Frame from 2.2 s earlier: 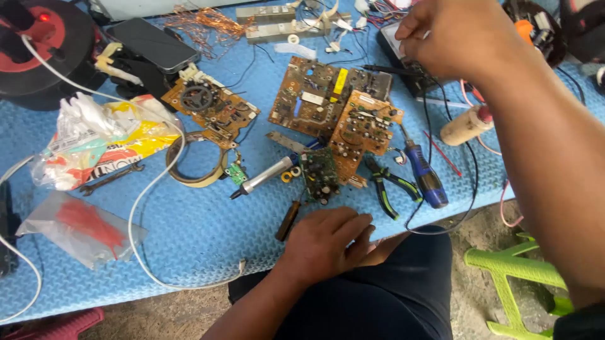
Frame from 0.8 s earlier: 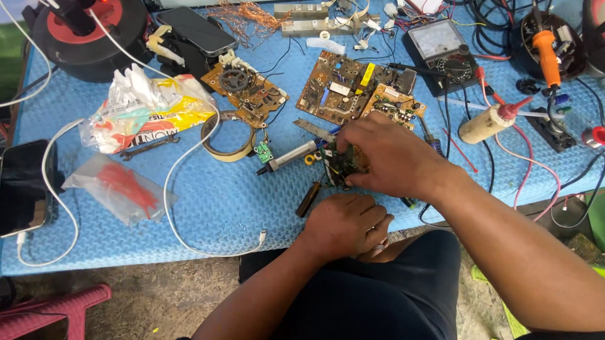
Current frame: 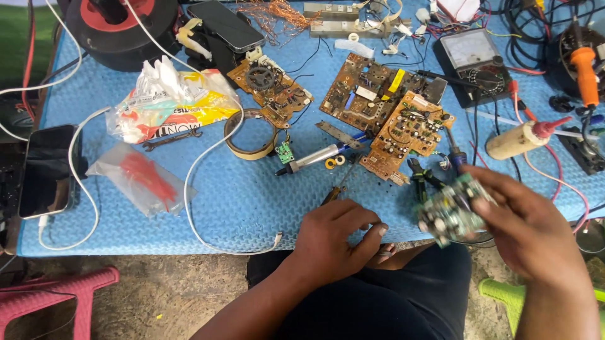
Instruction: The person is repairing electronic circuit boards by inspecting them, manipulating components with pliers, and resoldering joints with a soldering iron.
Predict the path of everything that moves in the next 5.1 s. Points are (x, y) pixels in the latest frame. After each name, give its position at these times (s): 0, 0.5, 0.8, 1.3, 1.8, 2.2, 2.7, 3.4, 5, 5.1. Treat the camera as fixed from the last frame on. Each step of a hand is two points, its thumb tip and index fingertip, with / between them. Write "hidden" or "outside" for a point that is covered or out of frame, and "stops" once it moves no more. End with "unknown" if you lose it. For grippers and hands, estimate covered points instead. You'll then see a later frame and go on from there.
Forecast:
dark green circuit board: (454, 210) (433, 279) (404, 260) (383, 238) hidden hidden hidden hidden hidden hidden
left hand: (379, 228)/(379, 223) (419, 249)/(411, 250) (394, 261)/(384, 265) (372, 254)/(364, 250) (395, 304)/(389, 294) (385, 91)/(392, 87) (383, 102)/(388, 94) (397, 136)/(412, 119) (390, 121)/(397, 112) (394, 121)/(401, 110)
right hand: (477, 204)/(466, 172) (445, 273)/(440, 255) (408, 258)/(411, 249) (403, 259)/(395, 246) (410, 300)/(402, 293) (459, 174)/(468, 141) (441, 127)/(453, 88) (431, 152)/(470, 116) unknown

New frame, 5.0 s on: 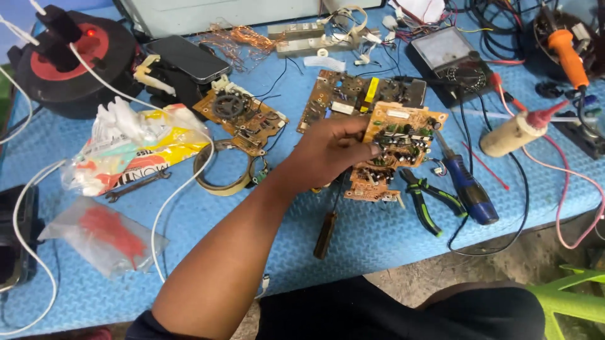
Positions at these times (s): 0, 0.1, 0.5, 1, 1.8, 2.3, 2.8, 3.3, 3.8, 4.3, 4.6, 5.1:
tan notched circuit board: (392, 151) (396, 148) (356, 103) (355, 91) (366, 107) (387, 140) (393, 147) (387, 160) (385, 161) (388, 154) (381, 160) (382, 162)
small amber-handled screwdriver: (329, 223) (329, 223) (329, 223) (329, 223) (463, 216) (435, 203) (431, 210) (494, 219) (445, 245) (438, 243) (426, 245) (433, 232)
left hand: (371, 143)/(378, 133) (375, 144)/(381, 130) (330, 94)/(330, 83) (327, 92)/(323, 72) (343, 105)/(347, 82) (360, 127)/(370, 106) (364, 134)/(379, 111) (372, 164)/(383, 114) (372, 166)/(384, 118) (372, 151)/(382, 106) (383, 155)/(366, 113) (380, 152)/(374, 124)

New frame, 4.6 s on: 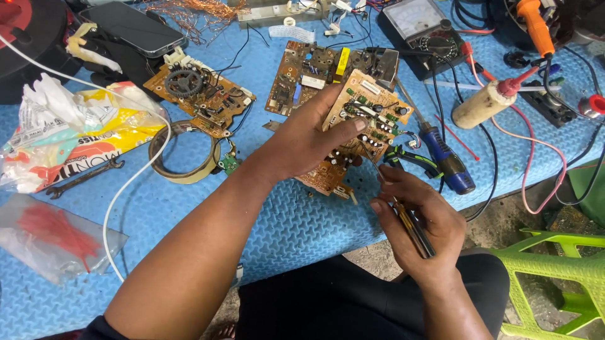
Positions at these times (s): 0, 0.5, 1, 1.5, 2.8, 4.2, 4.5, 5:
small amber-handled screwdriver: (405, 216) (411, 202) (415, 203) (418, 207) (415, 201) (412, 205) (417, 199) (419, 201)
left hand: (358, 124)/(340, 82) (356, 122)/(348, 93) stops
right hand: (377, 204)/(386, 193) (386, 179)/(393, 169) (387, 173)/(397, 171) (386, 179)/(398, 181) (385, 175)/(395, 178) (384, 179)/(397, 182) (390, 174)/(400, 178) (392, 176)/(402, 179)

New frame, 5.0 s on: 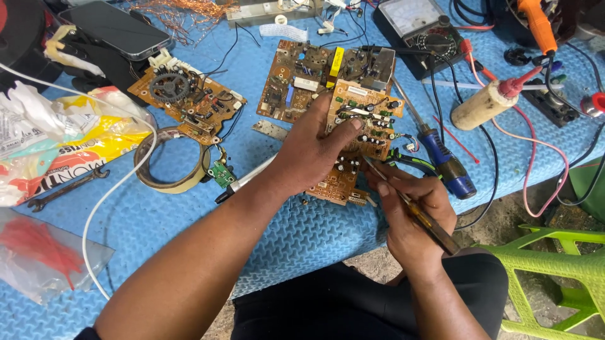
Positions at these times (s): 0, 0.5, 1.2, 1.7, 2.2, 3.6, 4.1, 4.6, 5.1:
small amber-handled screwdriver: (415, 210) (418, 203) (417, 208) (410, 208) (420, 201) (419, 205) (436, 218) (425, 204) (417, 198)
right hand: (387, 184)/(397, 187) (386, 179)/(395, 182) (388, 181)/(398, 183) (384, 180)/(394, 181) (390, 175)/(400, 174) (392, 179)/(404, 179) (402, 186)/(412, 179) (406, 197)/(406, 180) (401, 196)/(405, 180)

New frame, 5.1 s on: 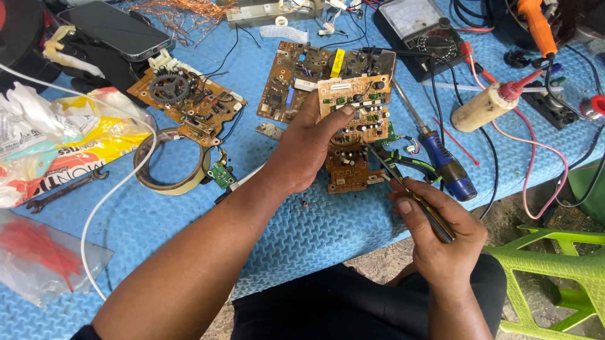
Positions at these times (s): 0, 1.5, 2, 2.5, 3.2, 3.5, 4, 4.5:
small amber-handled screwdriver: (420, 202) (396, 207) (420, 170) (442, 156) (422, 209) (418, 205) (403, 202) (395, 199)
left hand: (346, 109)/(314, 87) (339, 110)/(313, 93) (344, 112)/(317, 93) (345, 111)/(318, 91) (358, 115)/(326, 83) (351, 111)/(337, 80) (353, 110)/(344, 83) (353, 111)/(349, 82)
right hand: (404, 200)/(408, 184) (377, 198)/(381, 179) (392, 163)/(389, 150) (417, 142)/(406, 141) (413, 216)/(417, 195) (412, 214)/(411, 184) (397, 215)/(398, 182) (392, 214)/(394, 182)

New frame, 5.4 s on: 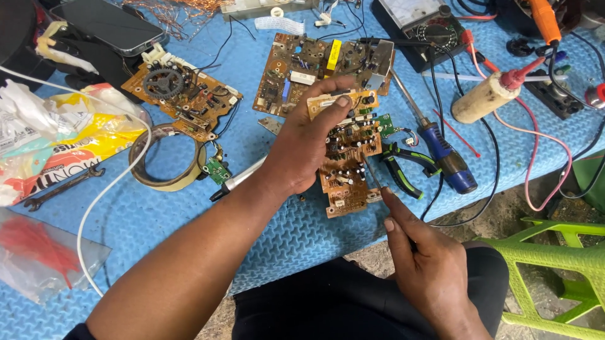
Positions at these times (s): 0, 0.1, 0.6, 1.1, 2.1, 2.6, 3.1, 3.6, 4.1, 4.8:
small amber-handled screwdriver: (393, 212) (393, 212) (389, 212) (388, 211) (390, 213) (389, 210) (393, 214) (393, 214) (395, 216) (406, 212)
left hand: (347, 103)/(350, 79) (351, 109)/(355, 89) (348, 110)/(352, 94) (351, 111)/(356, 94) (350, 110)/(355, 94) (351, 110)/(356, 93) (350, 108)/(356, 91) (352, 107)/(358, 89) stops
right hand: (389, 229)/(389, 193) (388, 232)/(389, 196) (383, 236)/(385, 200) (384, 233)/(385, 198) (387, 234)/(386, 196) (385, 229)/(382, 193) (392, 234)/(390, 199) (389, 235)/(387, 202) (392, 234)/(391, 202) (402, 227)/(398, 198)

